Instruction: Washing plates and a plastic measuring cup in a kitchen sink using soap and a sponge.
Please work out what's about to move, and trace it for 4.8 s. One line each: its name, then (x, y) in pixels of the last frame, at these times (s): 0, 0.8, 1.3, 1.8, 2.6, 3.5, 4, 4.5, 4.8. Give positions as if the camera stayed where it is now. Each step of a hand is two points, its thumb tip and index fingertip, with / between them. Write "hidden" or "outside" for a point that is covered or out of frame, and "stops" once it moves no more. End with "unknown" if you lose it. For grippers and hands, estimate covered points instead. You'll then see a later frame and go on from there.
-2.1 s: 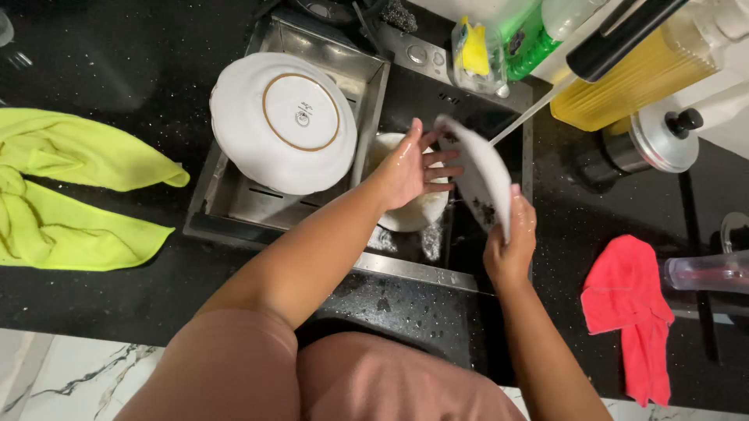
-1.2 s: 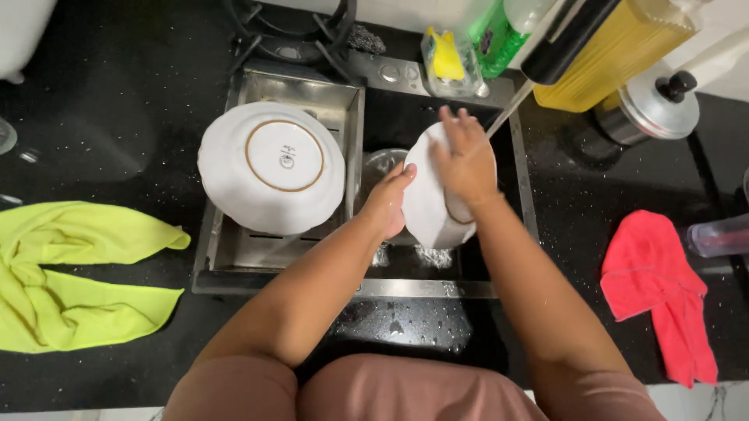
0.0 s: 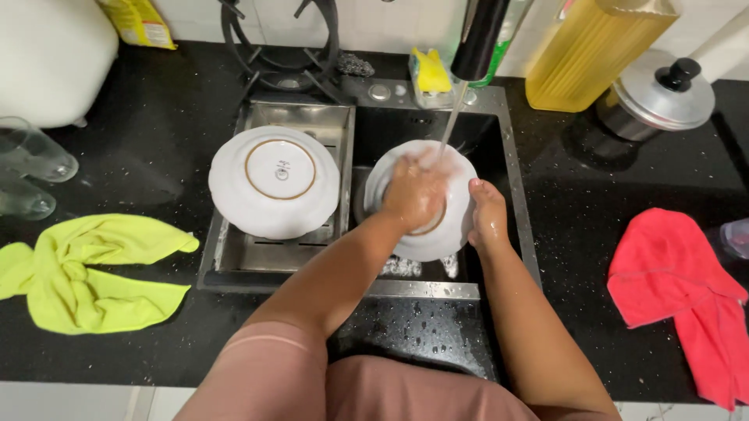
white scalloped plate with brown foot ring: (421, 201) (445, 170) (430, 165) (360, 148) (274, 173) (259, 179) stops
left hand: (442, 183)/(446, 153) (399, 177)/(394, 185) (364, 144)/(381, 152) (305, 100)/(320, 108) (214, 137)/(227, 145) (364, 72)/(366, 25) unknown
right hand: (474, 180)/(465, 182) (485, 177)/(478, 179) (487, 179)/(467, 174) (439, 193)/(426, 185) (434, 195)/(421, 189) (429, 202)/(417, 195) (439, 202)/(431, 186) (451, 201)/(444, 182) (452, 198)/(444, 184)

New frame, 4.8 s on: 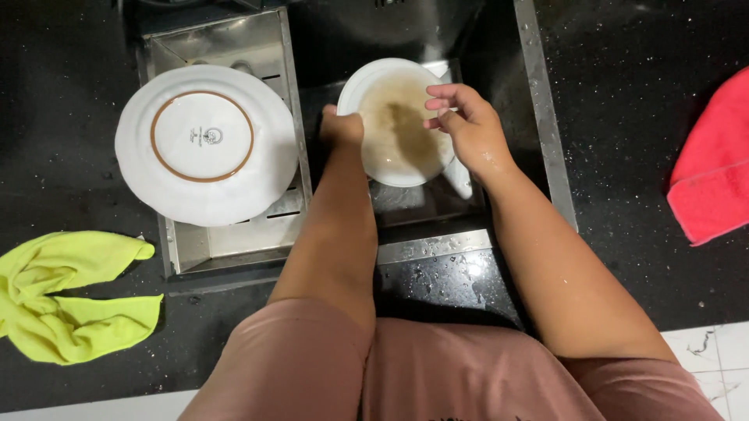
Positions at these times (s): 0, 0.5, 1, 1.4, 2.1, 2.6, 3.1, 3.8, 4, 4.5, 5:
white smooth-rimmed deep plate: (396, 122) (407, 119) (377, 126) (384, 126) (356, 80) (358, 90) (345, 80) (360, 90) (333, 78) (334, 81) (340, 81)
yellow and green sponge: outside outside outside outside outside (383, 47) (404, 69) (346, 76) (381, 89) (363, 128) (347, 111)
left hand: (349, 120)/(337, 111) (383, 115)/(365, 86) (353, 139)/(335, 95) (350, 143)/(345, 112) (316, 95)/(319, 79) (320, 108)/(312, 78) (316, 106)/(309, 76) (315, 105)/(312, 76) (304, 103)/(296, 73) (311, 106)/(302, 72) (315, 111)/(303, 72)
right hand: (443, 112)/(431, 94) (438, 103)/(427, 88) (441, 63)/(433, 41) outside outside (352, 38)/(357, 34) (378, 71)/(373, 61) (330, 94)/(320, 68) (369, 101)/(362, 57) (350, 140)/(349, 86) (348, 136)/(333, 78)

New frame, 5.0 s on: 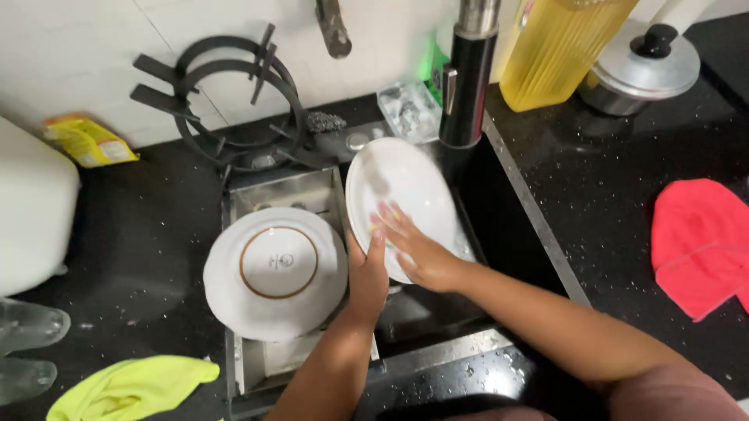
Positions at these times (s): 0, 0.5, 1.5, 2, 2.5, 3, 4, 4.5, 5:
white smooth-rimmed deep plate: (401, 208) (414, 206) (438, 236) (434, 235) (429, 230) (427, 227) (435, 239) (431, 230) (426, 223)
yellow and green sponge: (385, 228) (381, 216) (389, 216) (390, 215) (419, 193) (430, 186) (413, 192) (397, 204) (422, 185)
left hand: (382, 230)/(368, 204) (386, 233)/(377, 209) (404, 264)/(394, 212) (408, 267)/(398, 219) (407, 264)/(398, 214) (409, 265)/(393, 212) (410, 268)/(396, 213) (409, 267)/(394, 213) (405, 261)/(392, 207)
right hand: (399, 248)/(386, 206) (396, 241)/(386, 201) (390, 208)/(374, 206) (412, 174)/(408, 176) (417, 176)/(413, 176) (435, 155)/(432, 162) (413, 172)/(409, 173) (399, 189)/(396, 191) (419, 166)/(417, 170)

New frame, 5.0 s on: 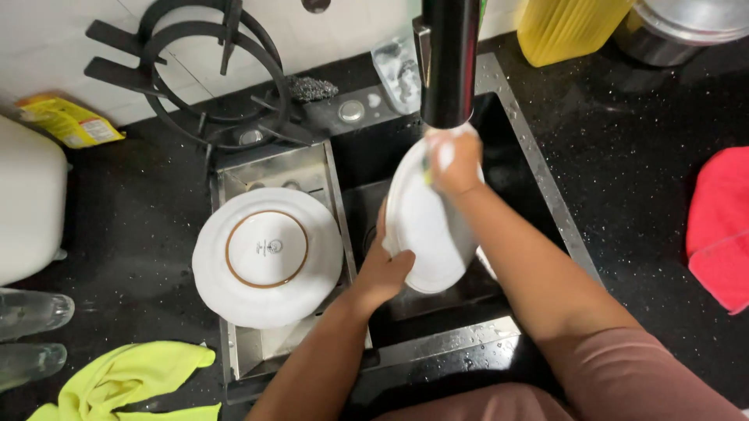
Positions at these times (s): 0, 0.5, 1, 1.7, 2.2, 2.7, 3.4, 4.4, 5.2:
white smooth-rimmed deep plate: (434, 214) (437, 215) (439, 215) (437, 212) (438, 211) (435, 208) (422, 209) (461, 206) (418, 201)
yellow and green sponge: (429, 171) (439, 169) (436, 168) (437, 168) (445, 165) (440, 163) (421, 181) (571, 187) (403, 227)
left hand: (411, 256)/(397, 196) (415, 256)/(399, 198) (417, 256)/(401, 198) (419, 253)/(404, 199) (417, 255)/(402, 195) (417, 251)/(400, 194) (395, 244)/(379, 196) (372, 199)/(393, 193) (364, 204)/(388, 205)
right hand: (425, 149)/(425, 153) (438, 138)/(437, 139) (437, 140)/(437, 142) (438, 134)/(437, 147) (449, 129)/(446, 130) (446, 130)/(444, 133) (417, 173)/(421, 166) (528, 185)/(525, 166) (404, 237)/(413, 185)

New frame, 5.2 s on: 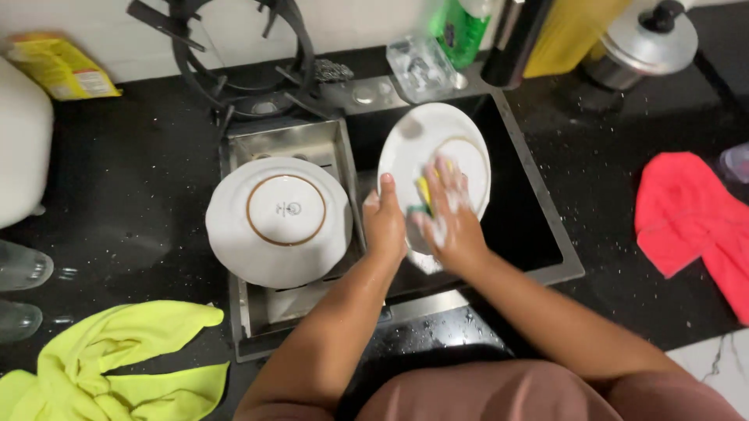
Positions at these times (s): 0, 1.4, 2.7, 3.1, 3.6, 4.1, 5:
white smooth-rimmed deep plate: (434, 179) (445, 190) (466, 202) (461, 204) (457, 213) (455, 206) (452, 207)
yellow and green sponge: (427, 195) (424, 156) (487, 159) (485, 154) (452, 181) (458, 168) (471, 161)
left hand: (387, 177)/(403, 183) (411, 191)/(417, 202) (430, 203)/(430, 213) (427, 200)/(428, 210) (431, 200)/(431, 203) (431, 201)/(429, 206) (429, 201)/(428, 199)
right hand: (427, 204)/(439, 159) (427, 176)/(420, 135) (475, 155)/(476, 151) (468, 153)/(473, 152) (444, 178)/(452, 165) (447, 178)/(451, 168) (448, 176)/(457, 162)

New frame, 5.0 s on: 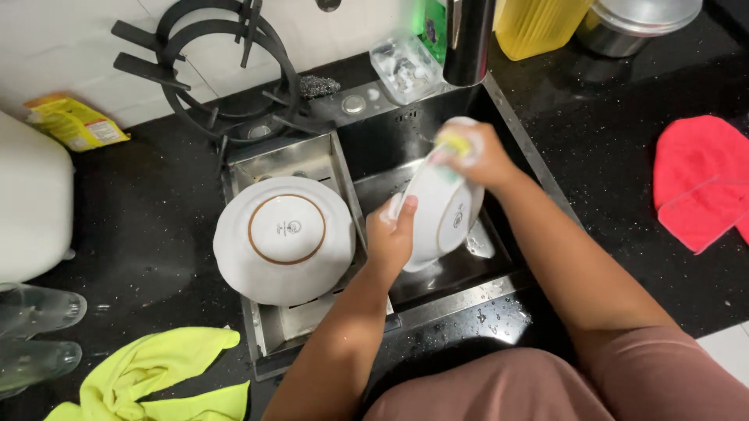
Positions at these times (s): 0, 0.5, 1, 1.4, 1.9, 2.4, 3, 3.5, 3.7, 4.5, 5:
white smooth-rimmed deep plate: (439, 201) (446, 200) (443, 200) (445, 207) (448, 206) (428, 187) (418, 184) (418, 172) (421, 165) (441, 192) (420, 167)
yellow and green sponge: (452, 152) (471, 145) (462, 153) (435, 175) (437, 158) (475, 155) (446, 173) (425, 214) (480, 176) (476, 123) (452, 220)
left hand: (413, 198)/(415, 196) (414, 201)/(417, 201) (419, 204)/(419, 206) (421, 202)/(422, 203) (409, 197)/(416, 200) (366, 188)/(383, 180) (368, 187)/(382, 179) (353, 189)/(372, 176) (353, 185)/(371, 167) (400, 199)/(409, 198) (387, 202)/(397, 195)
right hand: (432, 171)/(438, 155) (445, 154)/(450, 151) (441, 171)/(449, 160) (421, 189)/(436, 170) (422, 167)/(437, 153) (471, 153)/(472, 136) (441, 175)/(450, 136) (424, 228)/(409, 197) (479, 178)/(478, 145) (470, 113)/(463, 124) (454, 186)/(435, 182)

